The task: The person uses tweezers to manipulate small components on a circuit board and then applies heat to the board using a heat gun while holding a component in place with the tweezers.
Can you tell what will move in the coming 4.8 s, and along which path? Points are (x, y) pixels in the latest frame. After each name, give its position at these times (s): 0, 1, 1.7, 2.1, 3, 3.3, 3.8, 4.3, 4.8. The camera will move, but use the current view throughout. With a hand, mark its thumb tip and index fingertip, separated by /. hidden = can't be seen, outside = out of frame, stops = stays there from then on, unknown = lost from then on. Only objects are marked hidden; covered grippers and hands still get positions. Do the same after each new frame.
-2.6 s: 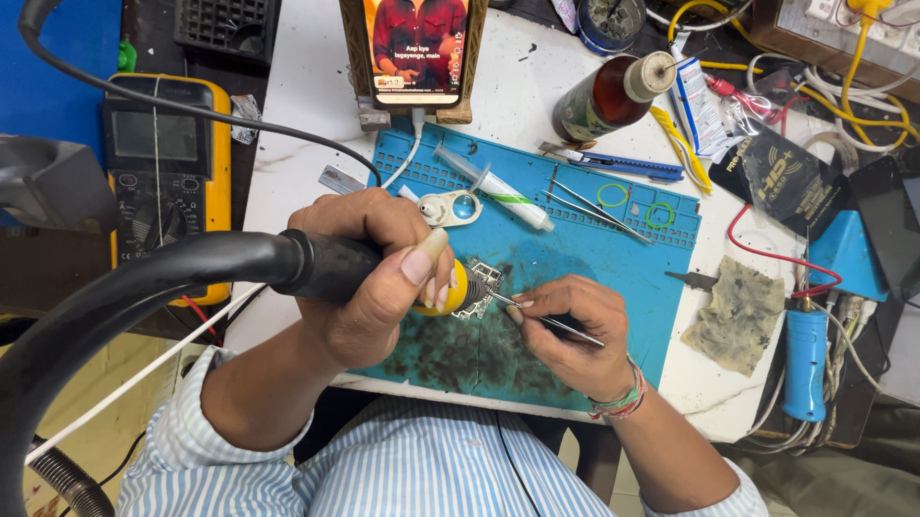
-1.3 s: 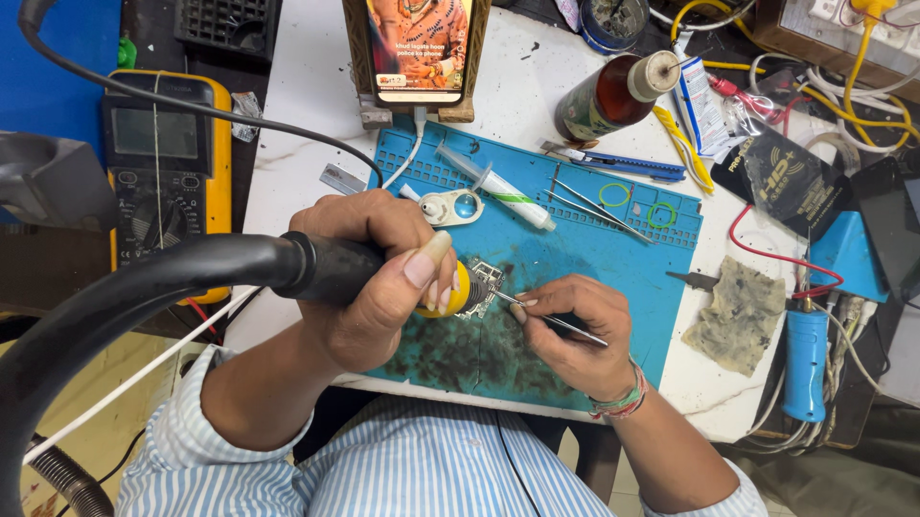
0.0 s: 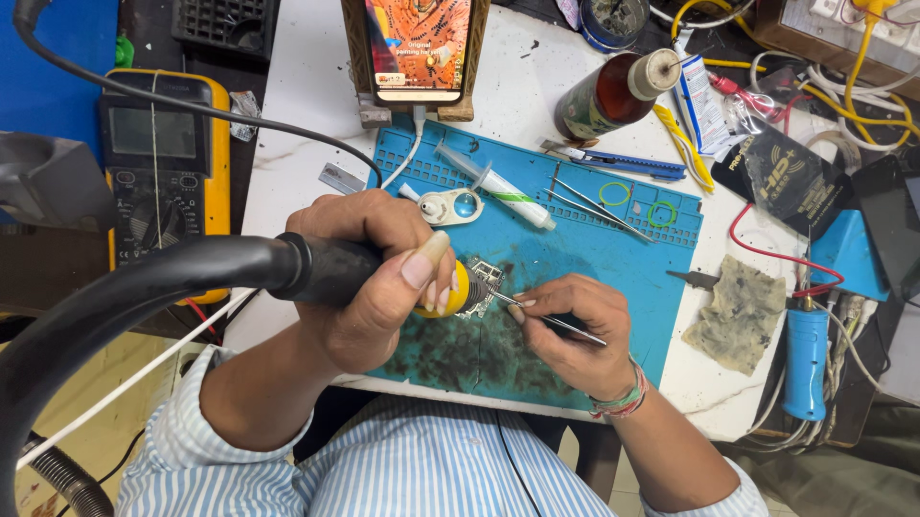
black and yellow heat gun: (377, 276) hidden (377, 276) (344, 330) outside outside (46, 206) (57, 219) (57, 219)
metal tweezers with perforated grip: (552, 320) (553, 318) (553, 318) (562, 310) (579, 321) (571, 315) (576, 316) (584, 302) (627, 277)
right hand: (522, 317)/(528, 309) (524, 316)/(530, 308) (525, 317)/(531, 309) (530, 305)/(540, 300) (551, 308)/(563, 305) (543, 303)/(554, 299) (545, 305)/(557, 300) (554, 291)/(568, 281) (598, 263)/(614, 255)

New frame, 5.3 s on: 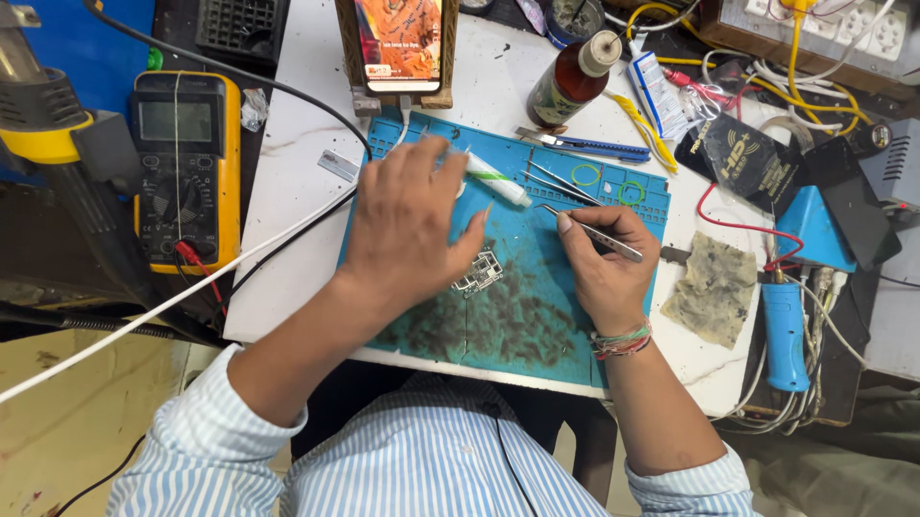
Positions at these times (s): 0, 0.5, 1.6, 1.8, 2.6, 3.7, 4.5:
left hand: (479, 221)/(461, 160) (475, 172)/(455, 138) (463, 168)/(457, 148) stops

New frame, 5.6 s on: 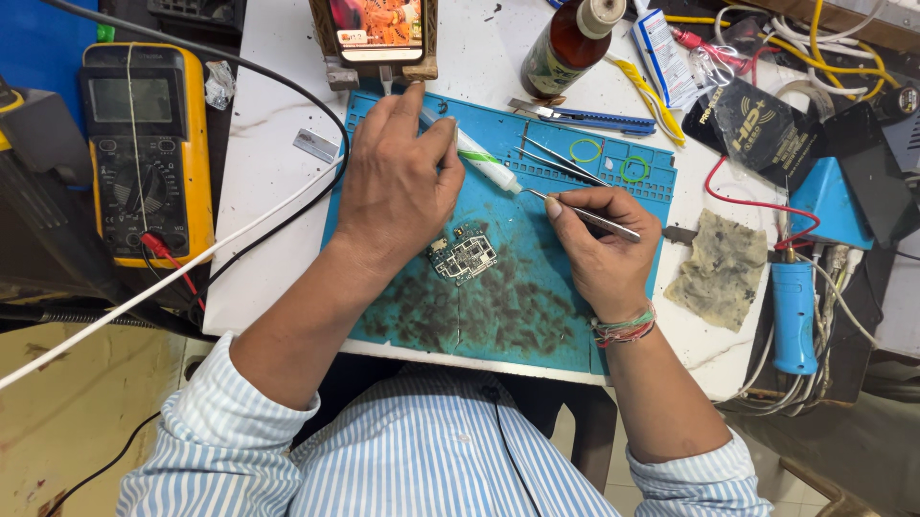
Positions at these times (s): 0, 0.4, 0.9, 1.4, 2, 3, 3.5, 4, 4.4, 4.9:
metal tweezers with perforated grip: (586, 215) (593, 224) (617, 220) (615, 221) (603, 219) (550, 255) (541, 260) stops
left hand: (451, 148)/(443, 129) (456, 169)/(446, 110) (461, 283)/(452, 234) (468, 288)/(452, 234) (467, 285)/(449, 234) (456, 293)/(439, 237) stops
right hand: (555, 206)/(564, 201) (561, 216)/(570, 211) (578, 208)/(587, 210) (577, 211)/(586, 213) (566, 214)/(576, 210) (515, 260)/(519, 252) (511, 268)/(512, 260) stops

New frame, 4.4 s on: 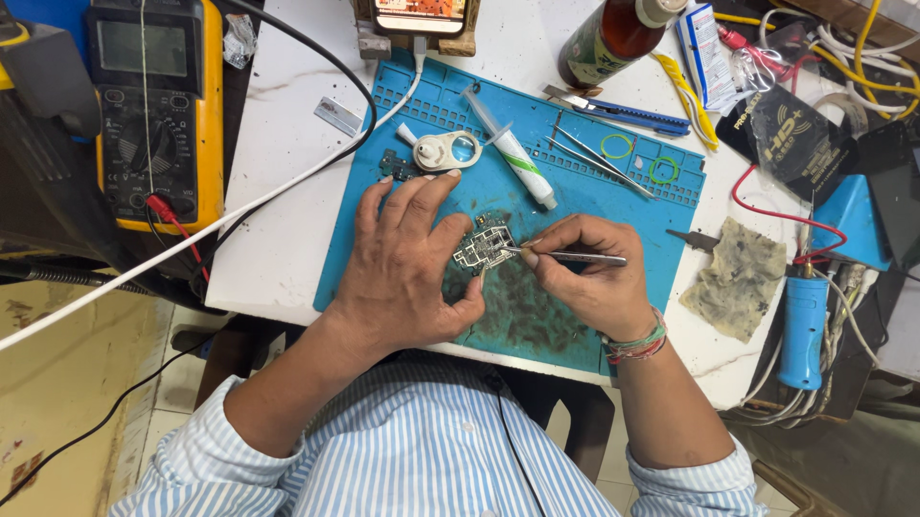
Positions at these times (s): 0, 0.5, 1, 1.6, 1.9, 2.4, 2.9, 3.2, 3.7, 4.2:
metal tweezers with perforated grip: (566, 256) (567, 257) (567, 257) (567, 258) (627, 235) (633, 218) (630, 218) (634, 221) (570, 255) (565, 255)
right hand: (536, 259)/(538, 252) (535, 263)/(538, 254) (535, 264)/(538, 255) (537, 262)/(540, 256) (589, 226)/(601, 223) (596, 212)/(606, 203) (595, 213)/(604, 205) (595, 215)/(604, 210) (537, 260)/(542, 249) (531, 259)/(535, 251)

